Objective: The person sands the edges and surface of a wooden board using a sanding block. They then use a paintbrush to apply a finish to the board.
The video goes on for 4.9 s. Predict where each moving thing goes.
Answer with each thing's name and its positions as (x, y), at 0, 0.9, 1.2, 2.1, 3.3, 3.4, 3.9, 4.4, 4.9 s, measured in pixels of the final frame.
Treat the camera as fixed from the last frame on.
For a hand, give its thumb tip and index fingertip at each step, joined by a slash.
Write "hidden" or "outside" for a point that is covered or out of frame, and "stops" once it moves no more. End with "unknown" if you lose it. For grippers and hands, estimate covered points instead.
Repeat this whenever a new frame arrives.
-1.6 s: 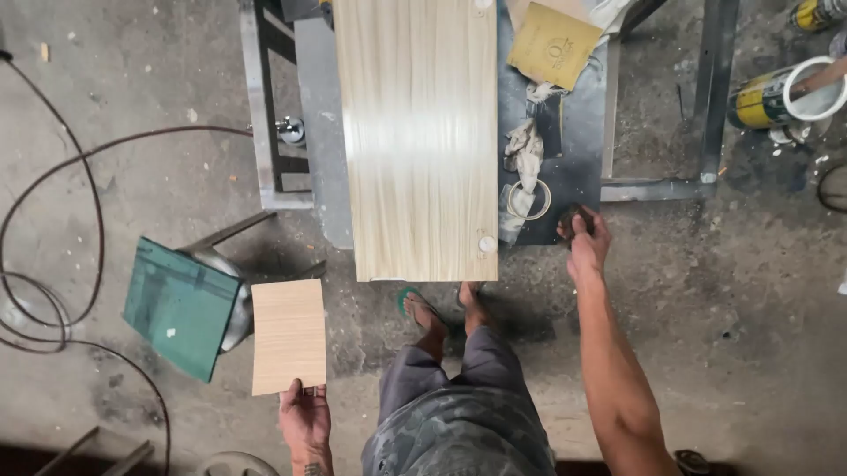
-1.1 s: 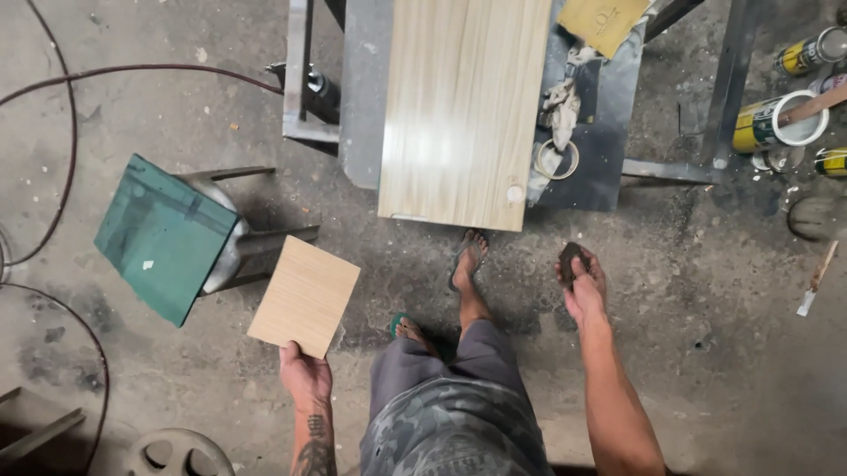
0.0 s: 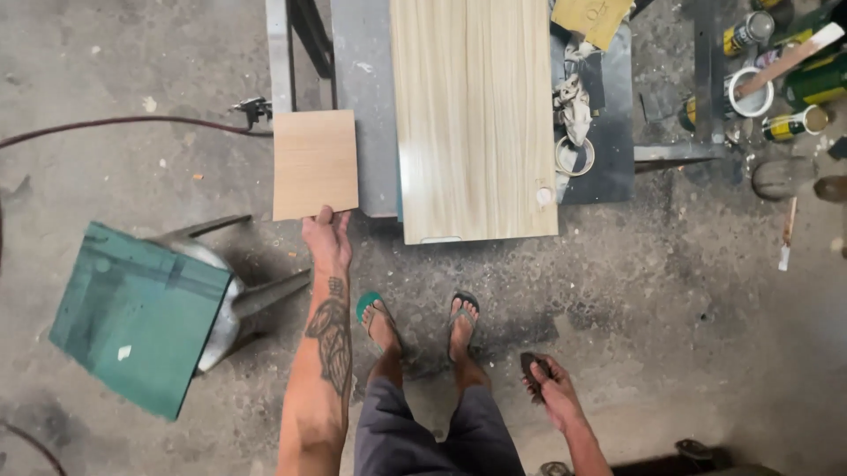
small wood veneer sample panel: (315, 164) (331, 139) stops
small dark sanding pad: (533, 370) (477, 361) (479, 329) (532, 256) (494, 262) (525, 256) (535, 251) (471, 250) (453, 253)
left hand: (331, 208)/(319, 201) (357, 410)/(355, 400) (326, 317)/(325, 319) (379, 185)/(387, 181) stops
right hand: (533, 361)/(528, 359) (477, 354)/(470, 346) (475, 325)/(473, 317) (530, 252)/(542, 249) (489, 250)/(496, 249) (522, 253)/(534, 251) (533, 243)/(543, 243) (467, 240)/(474, 240) (448, 246)/(454, 247)

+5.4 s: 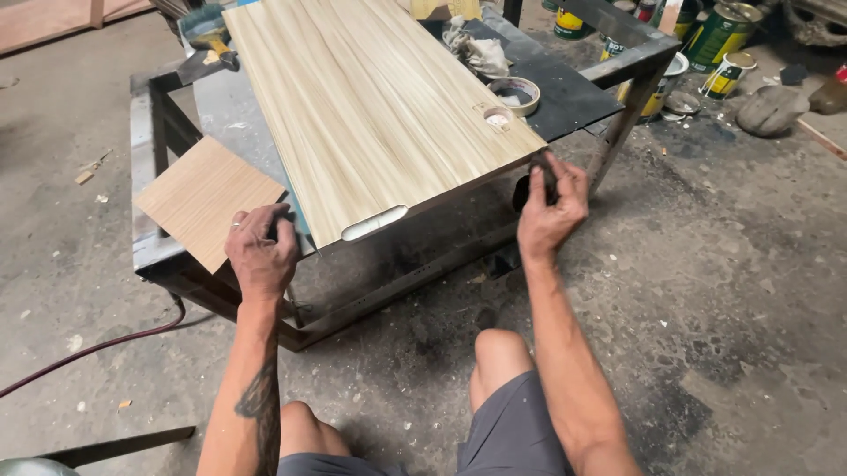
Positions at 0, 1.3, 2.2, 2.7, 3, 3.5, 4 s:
small dark sanding pad: (544, 177) (403, 248) (353, 256) (369, 255) (357, 255) (350, 254) (371, 249)
right hand: (537, 168)/(547, 155) (394, 245)/(396, 226) (347, 255)/(334, 237) (369, 254)/(353, 238) (345, 258)/(330, 244) (346, 251)/(330, 240) (368, 245)/(352, 235)

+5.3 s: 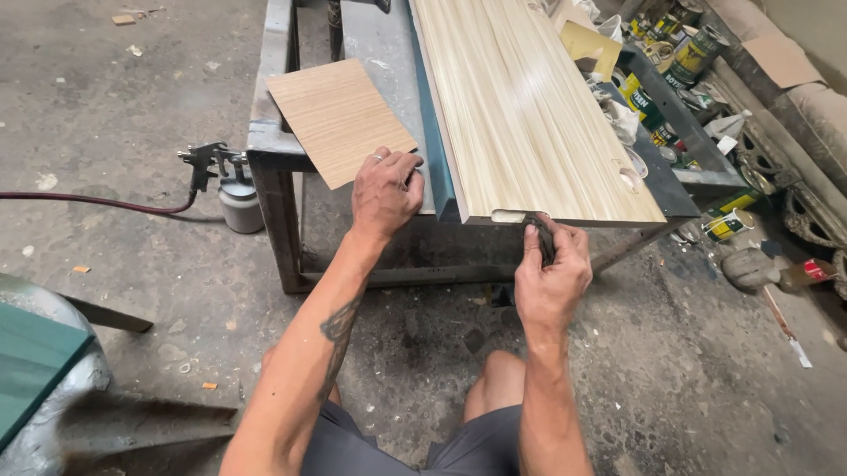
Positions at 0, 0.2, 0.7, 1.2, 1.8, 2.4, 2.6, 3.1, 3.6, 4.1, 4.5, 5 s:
small dark sanding pad: (541, 238) (523, 237) (541, 260) (540, 255) (524, 246) (522, 240) (564, 246) (503, 249) (507, 257) (527, 250) (596, 257) (678, 249)
right hand: (534, 228)/(540, 214) (518, 228)/(523, 214) (532, 250)/(537, 237) (526, 248)/(526, 229) (519, 244)/(510, 226) (520, 237)/(509, 220) (562, 243)/(558, 225) (498, 242)/(497, 224) (495, 247)/(501, 236) (522, 241)/(528, 233) (591, 242)/(601, 236) (676, 242)/(689, 234)

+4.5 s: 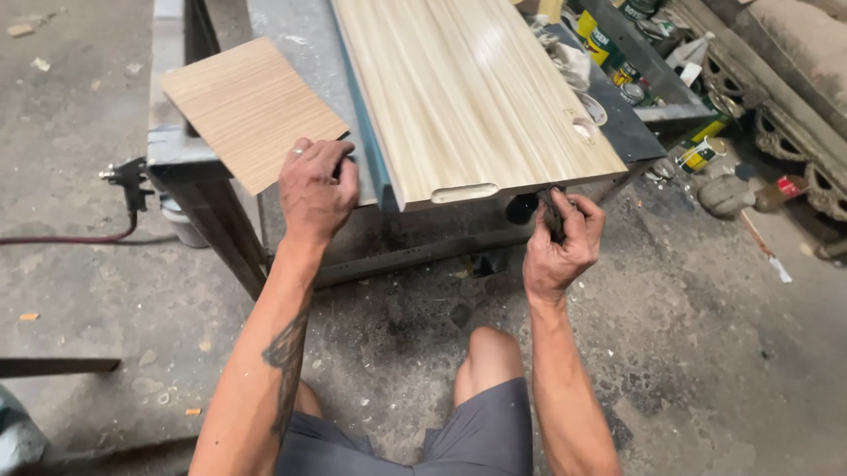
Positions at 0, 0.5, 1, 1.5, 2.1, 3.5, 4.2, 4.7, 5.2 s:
small dark sanding pad: (552, 216) (638, 192) (587, 229) (628, 201) (489, 219) (496, 291) (497, 326) (550, 363) (598, 293)
left hand: (343, 159)/(353, 153) (348, 155)/(360, 146) (348, 158)/(363, 155) (345, 158)/(357, 153) (345, 156)/(360, 150) (344, 159)/(358, 154) (463, 325)/(462, 310) (519, 339)/(508, 363) (572, 203)/(564, 239)
right hand: (545, 200)/(553, 193) (636, 184)/(647, 174) (600, 226)/(603, 214) (625, 184)/(642, 176) (477, 211)/(494, 201) (507, 282)/(506, 267) (489, 317)/(481, 302) (528, 350)/(503, 360) (556, 305)/(543, 319)

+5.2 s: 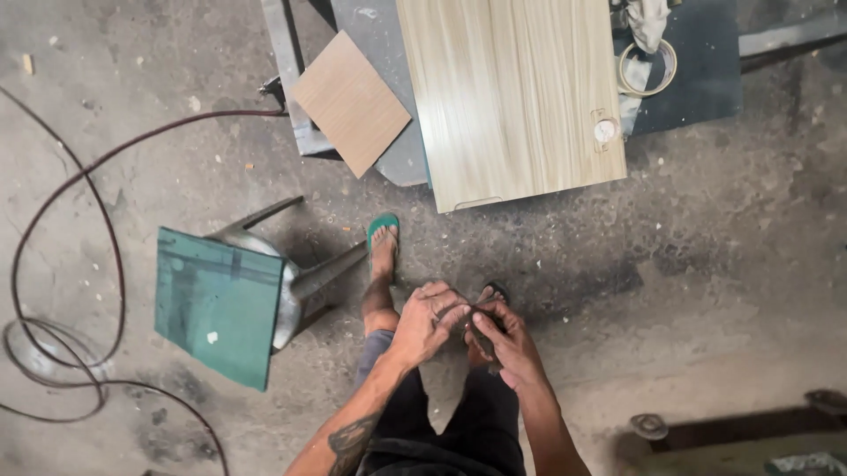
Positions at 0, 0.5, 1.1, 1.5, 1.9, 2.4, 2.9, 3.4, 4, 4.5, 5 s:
small dark sanding pad: (482, 328) (446, 263) (473, 228) (472, 220) (474, 220) (471, 223) (490, 223) (485, 226) (481, 236) (476, 220) (475, 224)
left hand: (469, 306)/(467, 314) (422, 254)/(426, 250) (351, 296)/(346, 280) (349, 295)/(344, 279) (351, 293)/(344, 278) (354, 292)/(344, 263) (351, 292)/(343, 269) (350, 293)/(343, 269) (351, 294)/(343, 269) (352, 292)/(346, 267) (354, 289)/(346, 262)
right hand: (477, 316)/(472, 318) (443, 253)/(446, 254) (468, 216)/(466, 218) (463, 210)/(461, 212) (466, 209)/(466, 214) (464, 210)/(467, 218) (500, 209)/(496, 217) (493, 209)/(490, 215) (481, 220)/(480, 225) (474, 210)/(474, 216) (473, 212)/(474, 220)

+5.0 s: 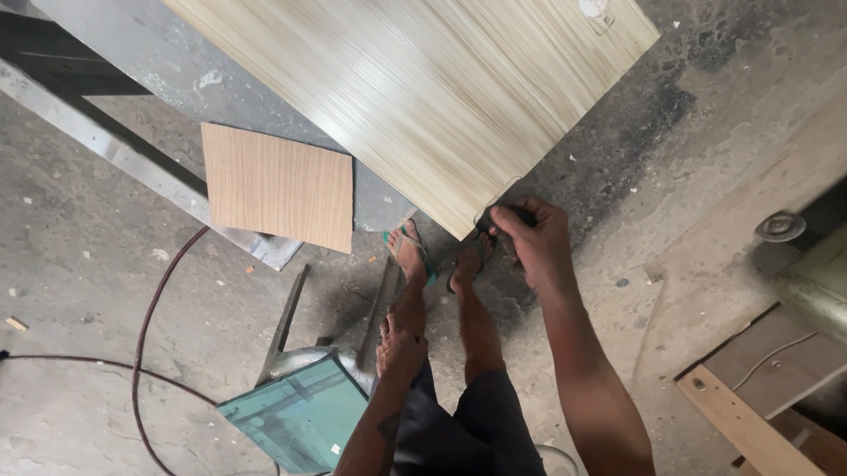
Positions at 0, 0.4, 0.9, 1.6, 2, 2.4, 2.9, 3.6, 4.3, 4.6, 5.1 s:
small dark sanding pad: (504, 219) (530, 212) (525, 202) (536, 203) (536, 210) (510, 235) (499, 227) (504, 231) (529, 204) (538, 217) (514, 232)
right hand: (493, 209)/(499, 215) (517, 195)/(520, 202) (513, 188)/(515, 194) (524, 188)/(529, 190) (517, 191)/(521, 194) (490, 221)/(495, 228) (478, 220)/(482, 223) (488, 220)/(491, 224) (512, 202)/(512, 208) (522, 202)/(520, 207) (498, 223)/(497, 226)

